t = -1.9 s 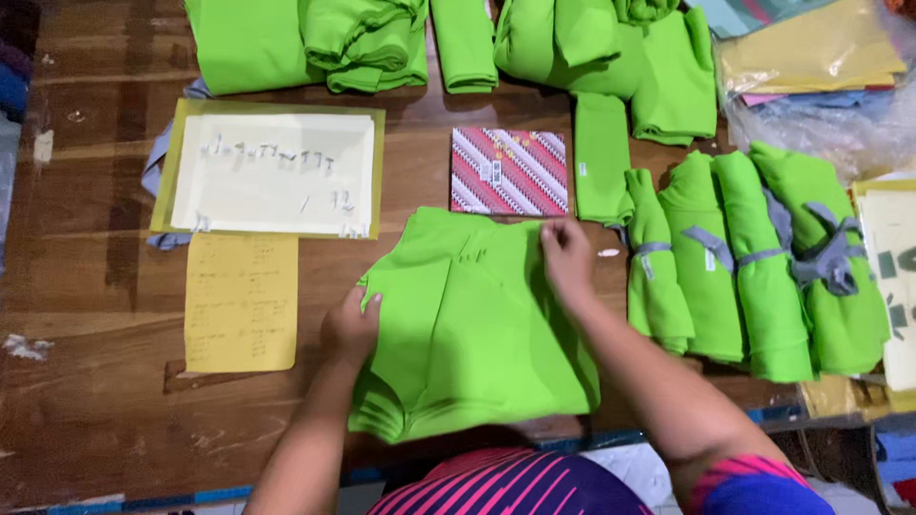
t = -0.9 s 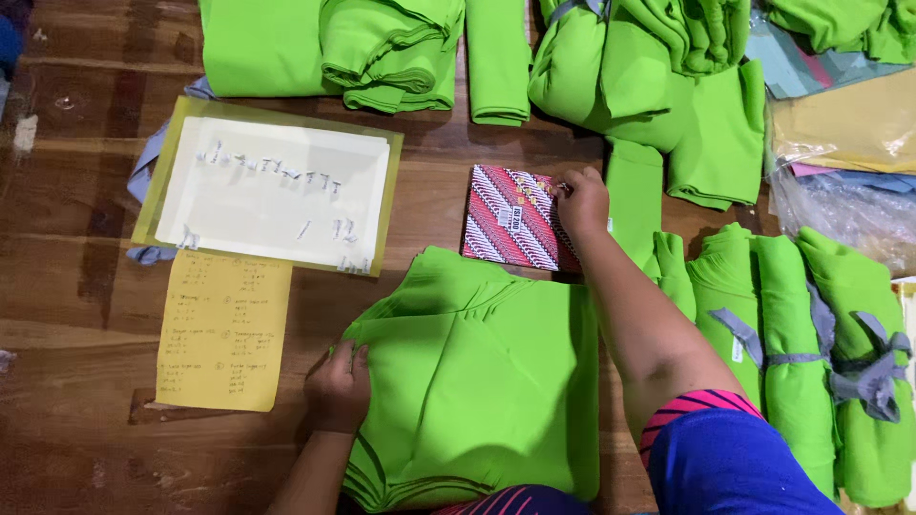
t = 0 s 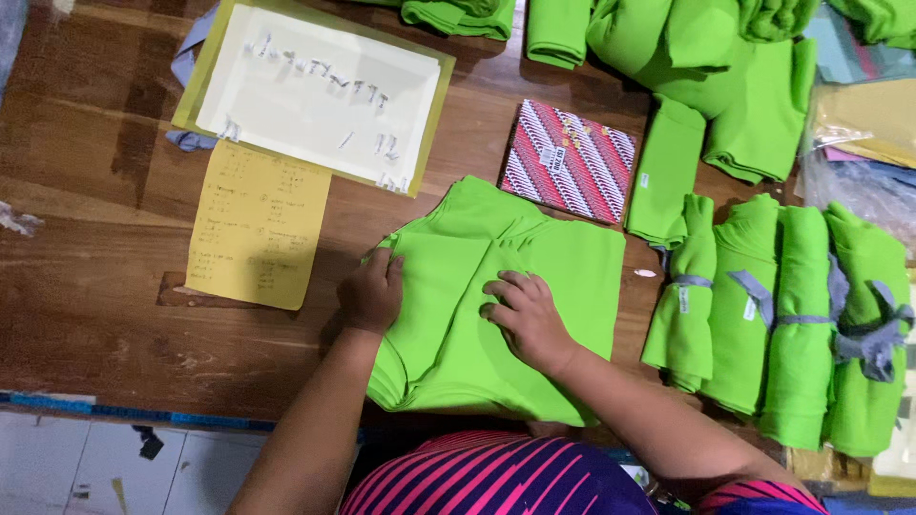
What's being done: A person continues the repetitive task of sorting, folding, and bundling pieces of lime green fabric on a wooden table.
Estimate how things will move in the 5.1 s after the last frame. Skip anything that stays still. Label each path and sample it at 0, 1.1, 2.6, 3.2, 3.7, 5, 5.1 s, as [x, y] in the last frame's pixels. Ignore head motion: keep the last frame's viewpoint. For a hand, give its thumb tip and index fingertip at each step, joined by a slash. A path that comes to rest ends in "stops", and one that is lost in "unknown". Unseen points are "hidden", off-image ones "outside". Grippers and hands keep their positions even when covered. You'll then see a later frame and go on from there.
left hand: [401, 264]/[392, 263] [392, 272]/[388, 282] [388, 277]/[390, 278] [437, 316]/[439, 313] [434, 312]/[437, 311] [398, 282]/[390, 273] [394, 276]/[389, 271]
right hand: [488, 322]/[487, 319] [599, 150]/[605, 132] [436, 312]/[424, 297] [447, 311]/[452, 313] [450, 318]/[451, 313] [465, 311]/[464, 300] [471, 313]/[457, 299]

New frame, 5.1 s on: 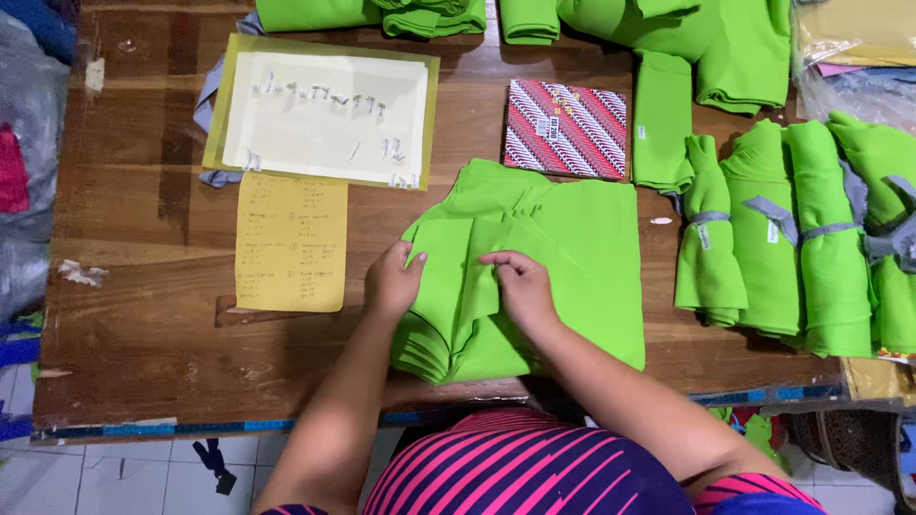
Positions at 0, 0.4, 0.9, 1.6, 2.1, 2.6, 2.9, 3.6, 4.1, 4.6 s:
right hand: [499, 279]/[483, 267] [523, 295]/[514, 277] [555, 331]/[558, 286] [576, 138]/[575, 127] [562, 117]/[569, 108] [578, 101]/[578, 102] [538, 238]/[532, 241] [531, 287]/[524, 285] [526, 294]/[522, 293] [538, 299]/[527, 297]

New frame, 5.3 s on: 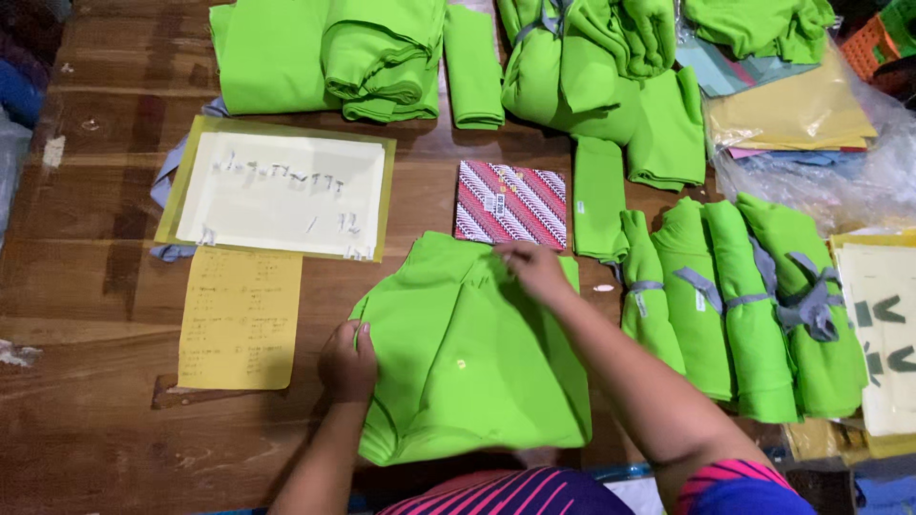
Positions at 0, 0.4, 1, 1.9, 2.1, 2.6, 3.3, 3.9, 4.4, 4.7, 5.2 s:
right hand: [505, 271]/[494, 262] [523, 206]/[520, 198] [507, 201]/[510, 191] [514, 183]/[509, 190] [503, 199]/[501, 200] [407, 345]/[409, 345] [416, 341]/[417, 340] [424, 361]/[424, 361] [475, 274]/[464, 270] [530, 204]/[529, 193] [520, 184]/[503, 177]

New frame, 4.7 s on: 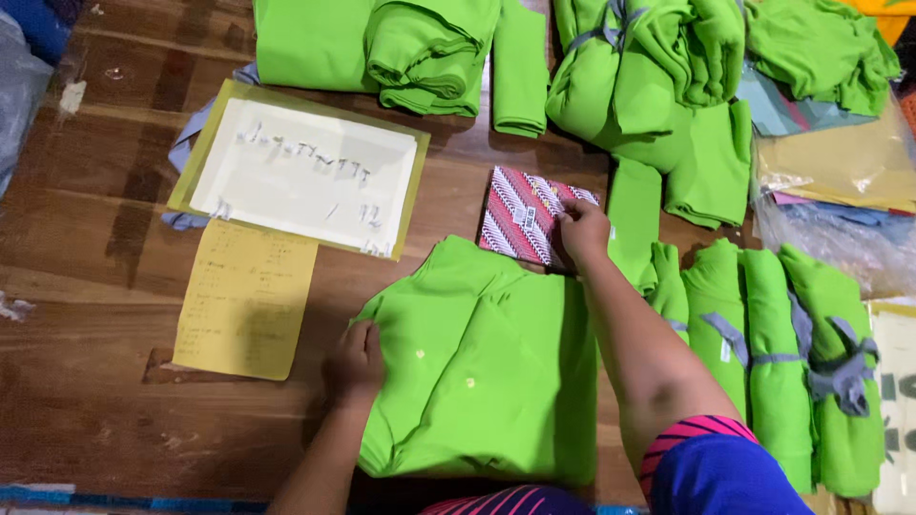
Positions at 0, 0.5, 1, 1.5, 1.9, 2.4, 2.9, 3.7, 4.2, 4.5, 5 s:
left hand: [375, 335]/[373, 333] [370, 341]/[371, 336] [370, 340]/[371, 333] [370, 339]/[371, 335] [376, 334]/[374, 331] [375, 335]/[375, 331] [377, 335]/[376, 332] [417, 363]/[415, 356] [439, 379]/[426, 369] [432, 377]/[427, 369] [406, 352]/[406, 348]
right hand: [560, 219]/[561, 206] [552, 196]/[536, 186] [544, 199]/[528, 192] [545, 204]/[524, 192] [546, 201]/[529, 197] [540, 198]/[534, 189] [537, 198]/[532, 195] [423, 363]/[446, 340] [449, 367]/[468, 349] [442, 370]/[469, 350] [462, 369]/[486, 347]

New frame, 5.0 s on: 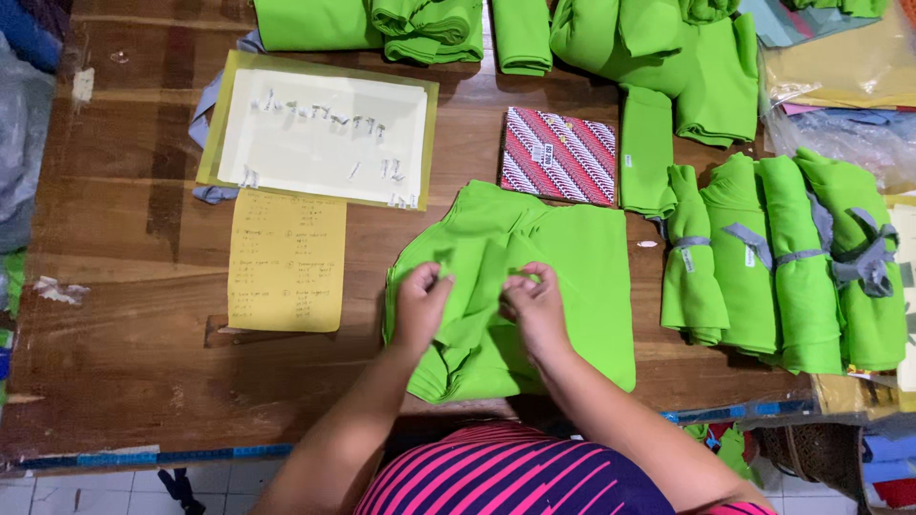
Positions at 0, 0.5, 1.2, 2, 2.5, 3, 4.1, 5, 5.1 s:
left hand: [452, 286]/[451, 283] [435, 269]/[410, 271] [421, 273]/[409, 268] [417, 276]/[409, 283] [414, 278]/[407, 279] [417, 277]/[410, 283] [417, 278]/[410, 281] [414, 273]/[416, 271] [433, 279]/[433, 279]
right hand: [506, 296]/[525, 275] [565, 316]/[570, 293] [461, 300]/[459, 297] [506, 207]/[502, 202] [561, 135]/[556, 128] [555, 142]/[557, 133] [556, 126]/[555, 128] [520, 291]/[519, 288] [521, 289]/[519, 282]

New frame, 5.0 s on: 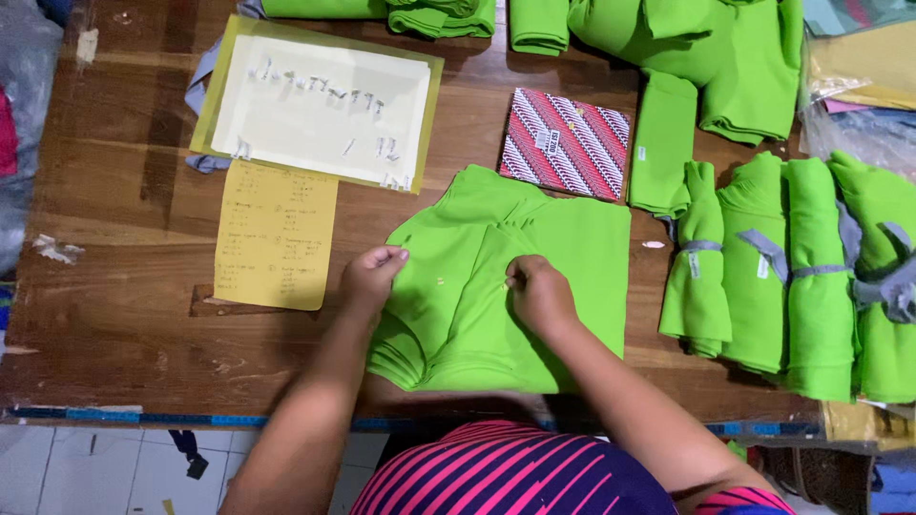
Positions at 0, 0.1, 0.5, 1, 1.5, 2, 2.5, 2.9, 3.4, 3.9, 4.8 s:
left hand: [403, 261]/[406, 258] [422, 269]/[422, 268] [475, 289]/[475, 288] [409, 249]/[412, 243] [396, 274]/[415, 271] [454, 324]/[457, 310] [478, 360]/[452, 330] [478, 362]/[451, 329] [477, 364]/[451, 330] [478, 361]/[452, 329] [488, 357]/[468, 324]
right hand: [512, 287]/[512, 284] [512, 285]/[511, 278] [476, 301]/[484, 290] [468, 268]/[473, 266] [475, 273]/[482, 258] [543, 346]/[552, 321] [584, 141]/[582, 127] [577, 129]/[566, 129] [586, 132]/[577, 131] [580, 129]/[573, 134] [448, 282]/[449, 280]

